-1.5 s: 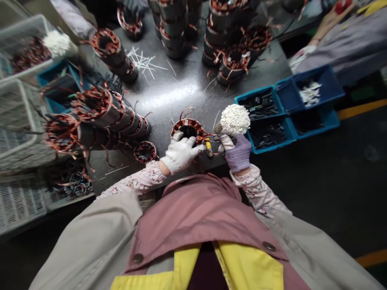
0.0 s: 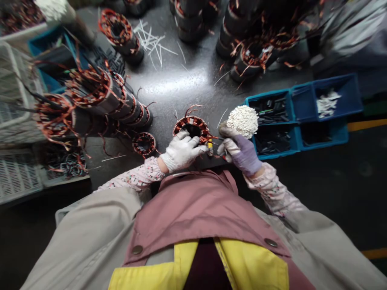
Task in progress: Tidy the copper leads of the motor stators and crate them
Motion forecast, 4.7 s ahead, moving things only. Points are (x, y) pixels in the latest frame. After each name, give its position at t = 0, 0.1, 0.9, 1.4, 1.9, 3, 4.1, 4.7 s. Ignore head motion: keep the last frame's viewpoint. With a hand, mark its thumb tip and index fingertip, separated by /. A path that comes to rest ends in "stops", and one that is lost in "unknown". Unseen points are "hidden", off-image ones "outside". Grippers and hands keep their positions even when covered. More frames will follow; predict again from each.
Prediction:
copper-wound motor stator: (191, 133) (190, 133) (183, 132) (185, 133) (183, 134) (184, 135) (184, 136) (178, 137)
black insulating sleeves: (220, 139) (219, 139) (210, 139) (208, 141) (204, 145) stops
left hand: (197, 151)/(205, 149) (197, 151)/(205, 149) (188, 152)/(193, 147) (191, 152)/(198, 148) (187, 153)/(190, 150) (186, 156)/(194, 154) (186, 158)/(194, 155) (181, 157)/(185, 155)
right hand: (221, 137)/(216, 135) (221, 136)/(216, 136) (220, 140)/(218, 138) (214, 143)/(210, 139) (210, 142)/(205, 143) (210, 144)/(206, 139) (209, 147)/(204, 145) (204, 139)/(206, 149)

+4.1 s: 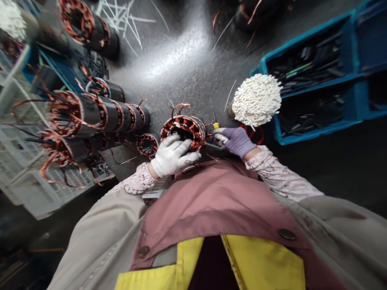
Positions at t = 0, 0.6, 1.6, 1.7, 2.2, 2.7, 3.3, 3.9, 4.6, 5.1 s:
copper-wound motor stator: (182, 135) (179, 137) (176, 136) (177, 135) (175, 136) (176, 137) (177, 149) (177, 150) (180, 147) (174, 141)
black insulating sleeves: (212, 139) (209, 138) (206, 132) (206, 132) (204, 137) (202, 138) hidden hidden hidden hidden
left hand: (189, 158)/(196, 154) (183, 158)/(188, 155) (179, 159)/(183, 156) (179, 159)/(185, 157) (178, 160)/(183, 159) (182, 158)/(188, 156) (175, 121)/(179, 114) (182, 153)/(181, 140) (187, 149)/(184, 155) (191, 152)/(188, 147)
right hand: (215, 137)/(210, 135) (206, 133)/(211, 143) (209, 132)/(207, 130) (211, 131)/(208, 131) (207, 133)/(203, 129) (200, 127)/(198, 130) (207, 150)/(200, 132) (189, 143)/(182, 125) (191, 143)/(179, 128) (174, 108)/(166, 104)

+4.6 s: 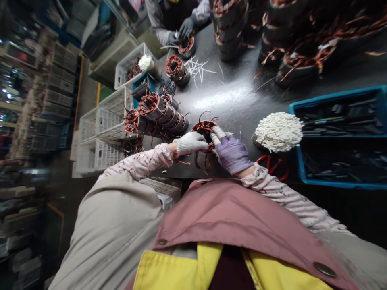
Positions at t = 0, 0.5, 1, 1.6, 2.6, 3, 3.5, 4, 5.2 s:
copper-wound motor stator: (206, 136) (202, 135) (166, 136) (172, 141) (180, 137) (180, 137) (173, 146) (174, 148) (172, 143)
left hand: (209, 148)/(205, 152) (211, 155)/(210, 152) (186, 151)/(186, 149) (186, 149)/(186, 149) (213, 133)/(207, 136) (226, 145)/(221, 150) (177, 160)/(177, 161) (175, 163)/(173, 165) (201, 148)/(202, 142)
right hand: (214, 146)/(209, 134) (211, 115)/(207, 114) (234, 117)/(231, 122) (216, 134)/(219, 130) (212, 150)/(209, 146) (215, 148)/(213, 142) (215, 154)/(214, 149) (217, 153)/(211, 150) (215, 154)/(215, 147)

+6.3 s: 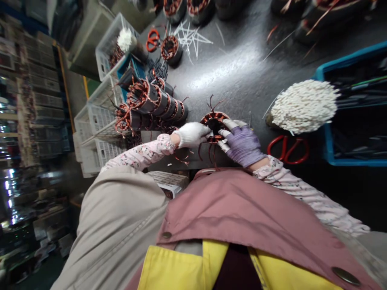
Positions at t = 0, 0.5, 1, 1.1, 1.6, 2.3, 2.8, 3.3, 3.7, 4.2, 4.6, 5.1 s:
copper-wound motor stator: (215, 127) (215, 127) (215, 129) (212, 130) (196, 132) (169, 134) stops
left hand: (205, 136)/(204, 135) (207, 138)/(205, 139) (214, 147)/(213, 144) (218, 147)/(219, 140) (206, 150)/(211, 147) (181, 144)/(183, 142) (216, 146)/(217, 134) (226, 148)/(218, 150) (212, 131)/(211, 127) (218, 122)/(221, 119) (214, 126)/(217, 111) (213, 117)/(216, 125)
right hand: (220, 142)/(217, 132) (219, 141)/(216, 133) (230, 119)/(223, 114) (220, 113)/(216, 114) (242, 115)/(236, 117) (213, 138)/(216, 136) (221, 145)/(219, 135) (222, 136)/(219, 132) (217, 123)/(214, 122) (224, 124)/(221, 124) (223, 135)/(223, 123) (225, 138)/(223, 124)

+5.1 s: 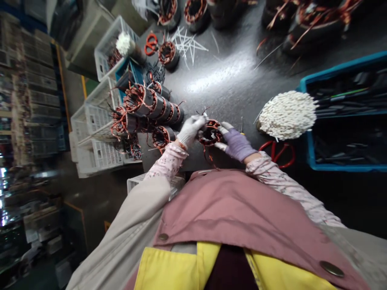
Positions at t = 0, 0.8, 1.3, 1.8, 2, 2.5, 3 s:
copper-wound motor stator: (210, 133) (212, 133) (159, 133) (152, 138) stops
left hand: (206, 121)/(210, 129) (219, 150)/(219, 147) (180, 148)/(179, 144) (178, 149)/(179, 145) (209, 140)/(209, 128) (215, 132)/(214, 130) (212, 140)/(210, 137)
right hand: (218, 142)/(217, 128) (230, 113)/(223, 113) (235, 126)/(229, 125) (215, 132)/(214, 129) (220, 125)/(218, 122) (218, 140)/(217, 131) (214, 144)/(213, 131)

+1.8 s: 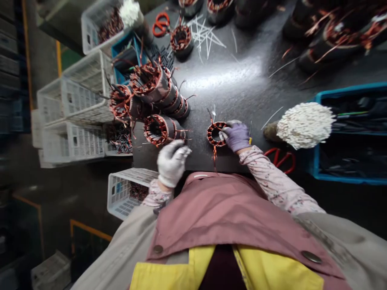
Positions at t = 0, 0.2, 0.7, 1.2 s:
left hand: (186, 146)/(187, 141) (216, 140)/(217, 127) (221, 132)/(220, 130) (219, 140)/(216, 137)
right hand: (221, 132)/(220, 129) (228, 126)/(225, 122) (223, 141)/(221, 132) (217, 144)/(218, 131)

